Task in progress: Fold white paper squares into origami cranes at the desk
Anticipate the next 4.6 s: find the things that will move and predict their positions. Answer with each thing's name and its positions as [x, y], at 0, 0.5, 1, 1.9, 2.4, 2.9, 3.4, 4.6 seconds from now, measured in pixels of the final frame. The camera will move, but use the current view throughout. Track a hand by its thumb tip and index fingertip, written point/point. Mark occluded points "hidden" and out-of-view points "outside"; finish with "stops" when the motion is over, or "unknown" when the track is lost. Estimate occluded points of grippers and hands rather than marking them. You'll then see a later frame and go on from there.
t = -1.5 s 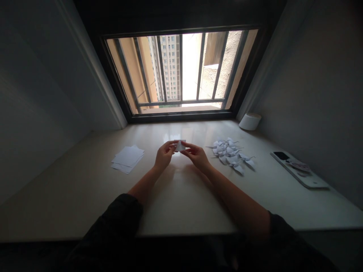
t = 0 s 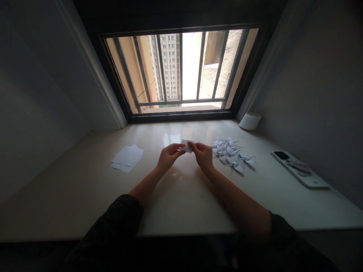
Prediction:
left hand: [185, 151]/[185, 146] [182, 149]/[182, 145] [181, 149]/[180, 144] [179, 146]/[178, 141] [179, 146]/[178, 141] [181, 147]/[178, 140] [179, 147]/[178, 140] [181, 148]/[179, 144]

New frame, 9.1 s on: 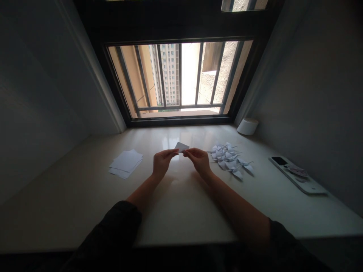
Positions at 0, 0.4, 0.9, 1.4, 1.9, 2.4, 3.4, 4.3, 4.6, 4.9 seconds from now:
left hand: [178, 153]/[178, 150] [177, 152]/[177, 148] [177, 152]/[176, 147] [179, 152]/[177, 145] [181, 153]/[173, 142] [181, 153]/[178, 147] [182, 155]/[182, 156] [183, 155]/[183, 156] [184, 157]/[184, 158] [184, 158]/[182, 157]

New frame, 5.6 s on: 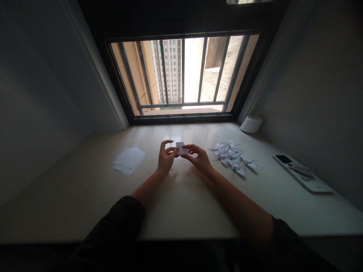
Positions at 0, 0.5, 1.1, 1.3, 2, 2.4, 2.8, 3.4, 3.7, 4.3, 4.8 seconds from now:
left hand: [180, 148]/[174, 141] [184, 151]/[184, 144] [182, 150]/[181, 148] [181, 149]/[180, 147] [179, 148]/[178, 146] [179, 148]/[178, 146] [180, 149]/[178, 147] [183, 150]/[178, 146] [181, 150]/[179, 146] [182, 150]/[182, 151] [182, 150]/[182, 151]
right hand: [183, 155]/[184, 147] [187, 150]/[186, 145] [187, 151]/[186, 148] [186, 152]/[186, 148] [186, 151]/[187, 150] [186, 153]/[187, 151] [186, 152]/[189, 151] [186, 152]/[192, 152] [186, 152]/[192, 152] [186, 151]/[185, 148] [184, 153]/[185, 154]

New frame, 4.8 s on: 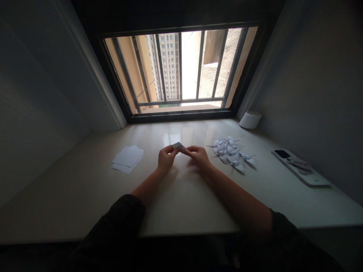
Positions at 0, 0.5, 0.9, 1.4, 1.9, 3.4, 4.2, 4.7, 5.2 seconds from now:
left hand: [181, 148]/[181, 149] [179, 145]/[180, 148] [177, 144]/[178, 147] [178, 144]/[178, 148] [176, 144]/[179, 146] [177, 145]/[180, 148] [177, 144]/[178, 140] [181, 148]/[180, 140] [183, 151]/[185, 146]

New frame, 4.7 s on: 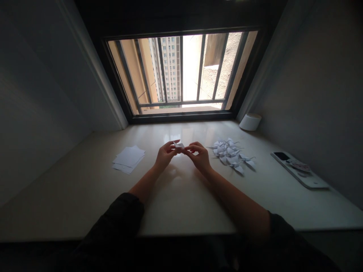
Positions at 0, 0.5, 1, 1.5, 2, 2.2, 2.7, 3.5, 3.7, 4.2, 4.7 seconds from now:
partly folded white paper square: [180, 147] [182, 152] [182, 154] [179, 153] [180, 148] stops
left hand: [181, 149]/[180, 141] [183, 152]/[185, 147] [184, 157]/[186, 153] [180, 155]/[182, 151] [181, 153]/[180, 141] [182, 151]/[179, 140] [182, 151]/[179, 142] [182, 150]/[180, 144] [181, 149]/[180, 143] [181, 149]/[180, 145] [181, 150]/[178, 141]
right hand: [184, 150]/[184, 150] [187, 151]/[185, 147] [187, 152]/[183, 149] [187, 150]/[187, 150] [188, 149]/[192, 151] [186, 150]/[190, 151] [188, 149]/[186, 144] [184, 152]/[182, 146] stops

